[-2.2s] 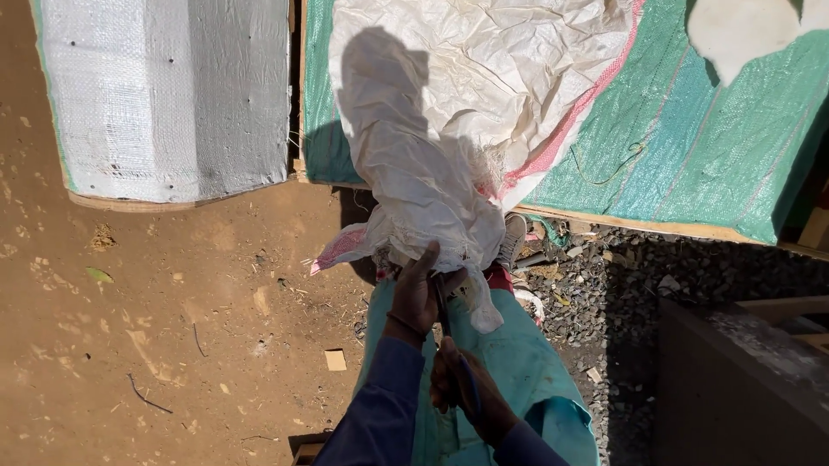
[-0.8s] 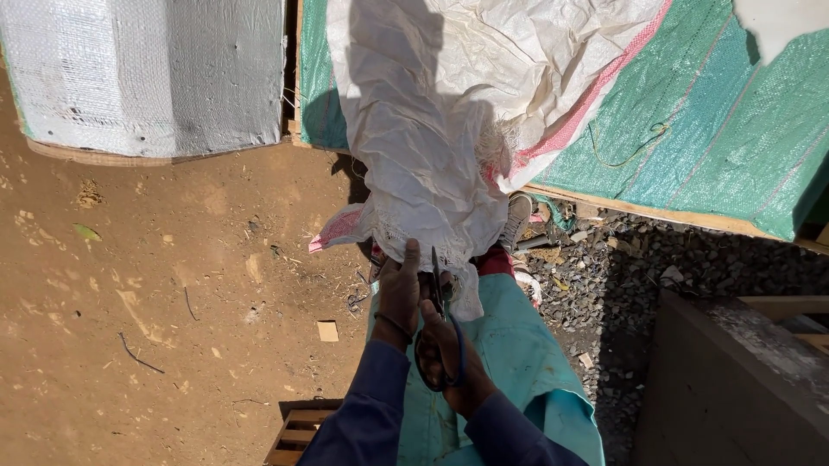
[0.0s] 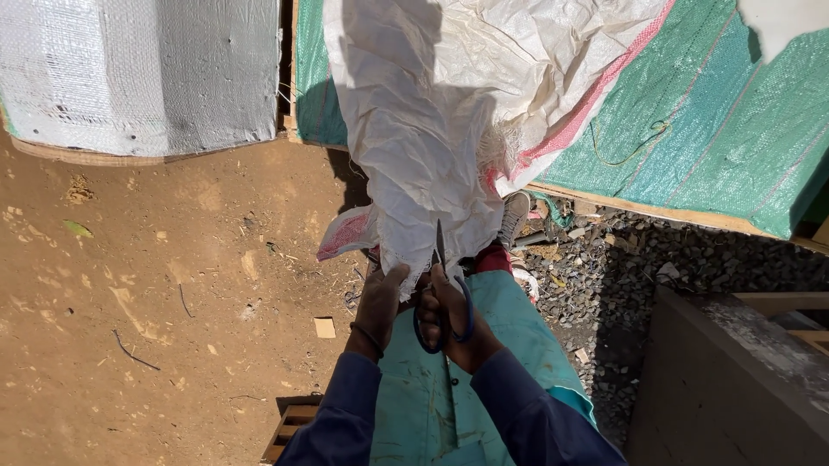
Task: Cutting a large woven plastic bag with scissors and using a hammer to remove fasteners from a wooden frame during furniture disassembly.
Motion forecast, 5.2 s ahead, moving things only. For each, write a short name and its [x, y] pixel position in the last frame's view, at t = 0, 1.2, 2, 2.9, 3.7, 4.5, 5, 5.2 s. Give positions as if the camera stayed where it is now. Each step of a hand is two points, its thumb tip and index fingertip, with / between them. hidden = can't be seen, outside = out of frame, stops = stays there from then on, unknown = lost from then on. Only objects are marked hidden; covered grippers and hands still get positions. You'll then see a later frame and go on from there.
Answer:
white woven sack with red stripes: [466, 97] [464, 90] [468, 89] [475, 80] [471, 73] [464, 53] [451, 57] [452, 63]
blue-handled scissors: [442, 278] [430, 276] [444, 248] [454, 202] [466, 155] [445, 176] [449, 208] [472, 197]
left hand: [408, 260]/[415, 261] [406, 182]/[410, 213] [412, 207]/[417, 235] [380, 223]/[391, 235] [359, 242]/[367, 252] [407, 145]/[433, 165] [405, 81]/[416, 109] [405, 98]/[416, 122]
right hand: [436, 263]/[442, 305] [407, 277]/[436, 312] [434, 230]/[438, 278] [437, 190]/[441, 229] [454, 138]/[456, 177] [426, 168]/[435, 213] [427, 207]/[439, 248] [449, 195]/[461, 236]

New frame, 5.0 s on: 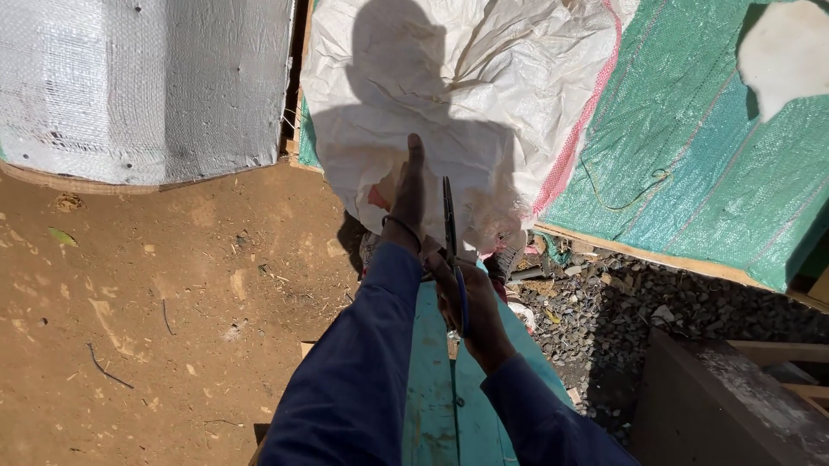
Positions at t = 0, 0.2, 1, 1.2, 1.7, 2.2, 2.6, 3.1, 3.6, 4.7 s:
white woven sack with red stripes: [460, 104] [460, 106] [465, 93] [462, 111] [461, 103] [455, 108] [455, 111] [450, 113] [444, 116] [441, 106]
blue-handled scissors: [452, 256] [476, 246] [480, 247] [484, 250] [474, 263] [450, 269] [441, 252] [439, 262] [436, 269] [440, 275]
left hand: [414, 126]/[422, 149] [411, 138]/[420, 159] [419, 188]/[423, 204] [409, 208]/[415, 212] [395, 194]/[423, 182] [398, 171]/[409, 177] [417, 195]/[426, 196] [409, 206]/[425, 211] [396, 216]/[414, 225] [375, 172]/[404, 159]
right hand: [430, 254]/[440, 297] [452, 242]/[464, 285] [456, 249]/[465, 278] [461, 251]/[458, 279] [448, 271]/[467, 300] [430, 275]/[451, 307] [435, 247]/[437, 288] [426, 254]/[439, 291] [427, 253]/[429, 294] [422, 273]/[432, 312]

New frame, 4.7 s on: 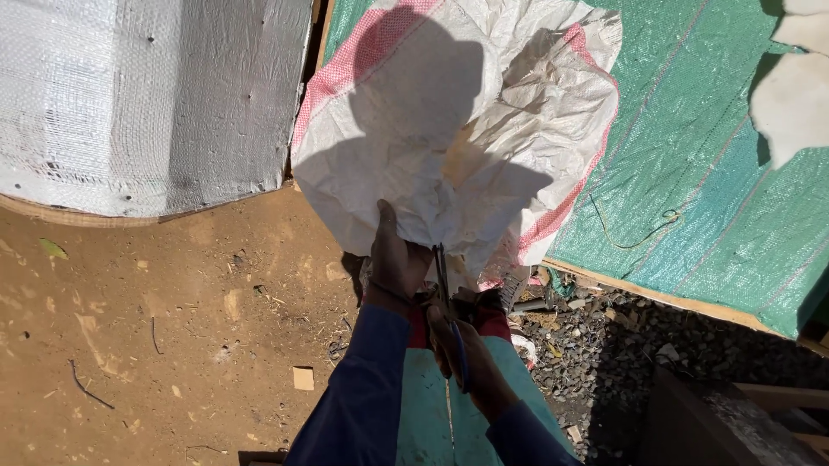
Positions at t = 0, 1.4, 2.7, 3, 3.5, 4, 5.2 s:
white woven sack with red stripes: [453, 136] [477, 120] [483, 123] [482, 128] [469, 139] [465, 169] [476, 174]
blue-handled scissors: [447, 313] [603, 196] [477, 260] [479, 236] [467, 244] [420, 302] [515, 251]
left hand: [382, 200]/[412, 187] [403, 171]/[394, 149] [450, 179]/[453, 209] [436, 203]/[436, 222] [428, 232]/[418, 234] [415, 237]/[414, 229] [463, 252]/[459, 244]
right hand: [428, 311]/[437, 352] [543, 198]/[553, 204] [448, 252]/[456, 298] [472, 218]/[463, 275] [468, 221]/[456, 276] [401, 299]/[402, 319] [467, 237]/[468, 257]

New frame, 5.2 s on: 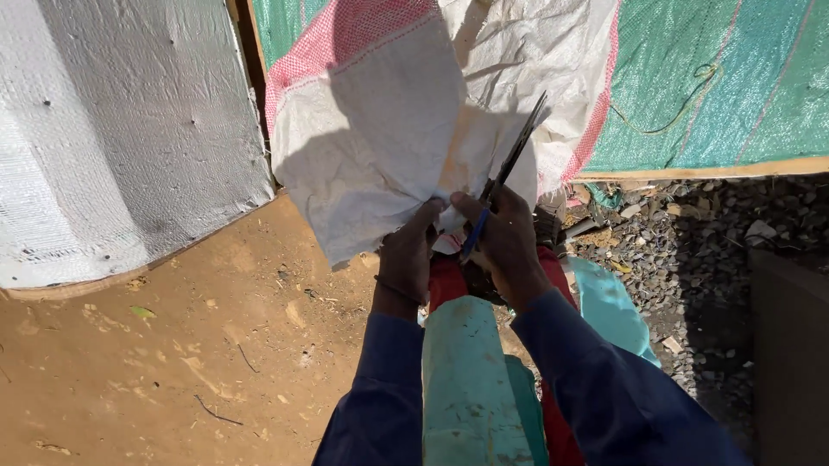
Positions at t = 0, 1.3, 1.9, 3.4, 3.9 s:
white woven sack with red stripes: [434, 116] [503, 164] [512, 148] [442, 157] [460, 149]
blue-handled scissors: [499, 184] [534, 268] [483, 308] [423, 272] [418, 263]
left hand: [455, 202]/[452, 195] [447, 210]/[452, 219] [427, 193]/[434, 190] [326, 219]/[348, 252] [376, 238]/[350, 246]
right hand: [440, 188]/[453, 207] [513, 272]/[513, 285] [463, 303]/[483, 336] [388, 273]/[414, 319] [388, 259]/[412, 310]

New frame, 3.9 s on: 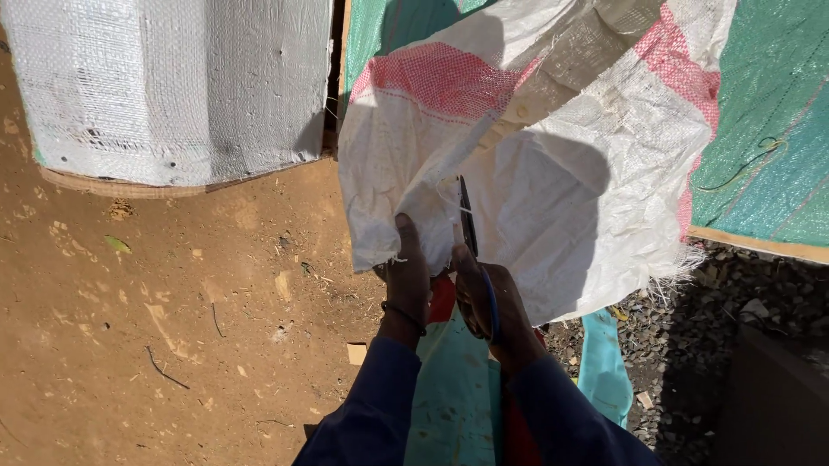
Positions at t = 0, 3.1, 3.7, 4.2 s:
white woven sack with red stripes: [531, 155] [615, 153] [565, 195] [19, 235]
blue-handled scissors: [471, 256] [683, 110] stops
black metal hammer: hidden hidden [542, 310] outside
left hand: [422, 221]/[385, 224] [588, 263]/[573, 223] [436, 339]/[449, 334] outside
right hand: [458, 242]/[467, 301] outside [517, 353]/[536, 372] outside

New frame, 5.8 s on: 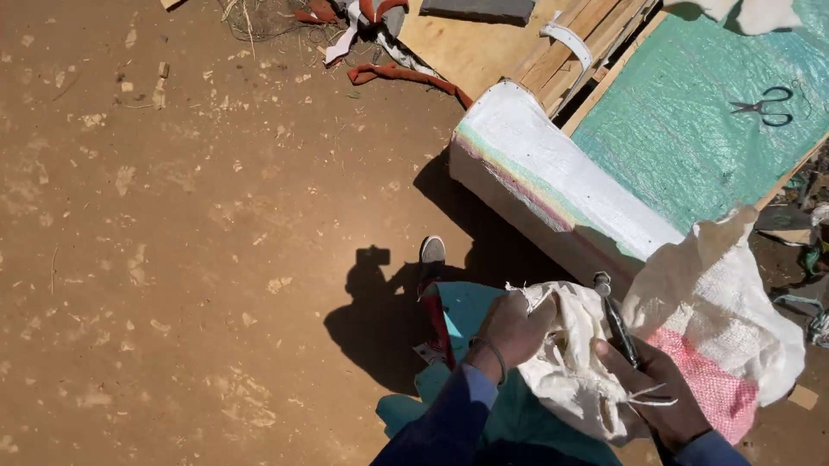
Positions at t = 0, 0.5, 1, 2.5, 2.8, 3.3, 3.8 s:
white woven sack with red stripes: [661, 343] [591, 373] [466, 271] outside outside outside outside
black metal hammer: [620, 331] [540, 322] [472, 315] outside outside [553, 88] hidden
left hand: [556, 296]/[525, 321] [524, 328]/[500, 316] [413, 208]/[432, 202] outside outside outside outside
right hand: [595, 347]/[596, 361] [562, 379]/[571, 369] [435, 319]/[441, 322] outside outside [537, 67]/[512, 74] unknown

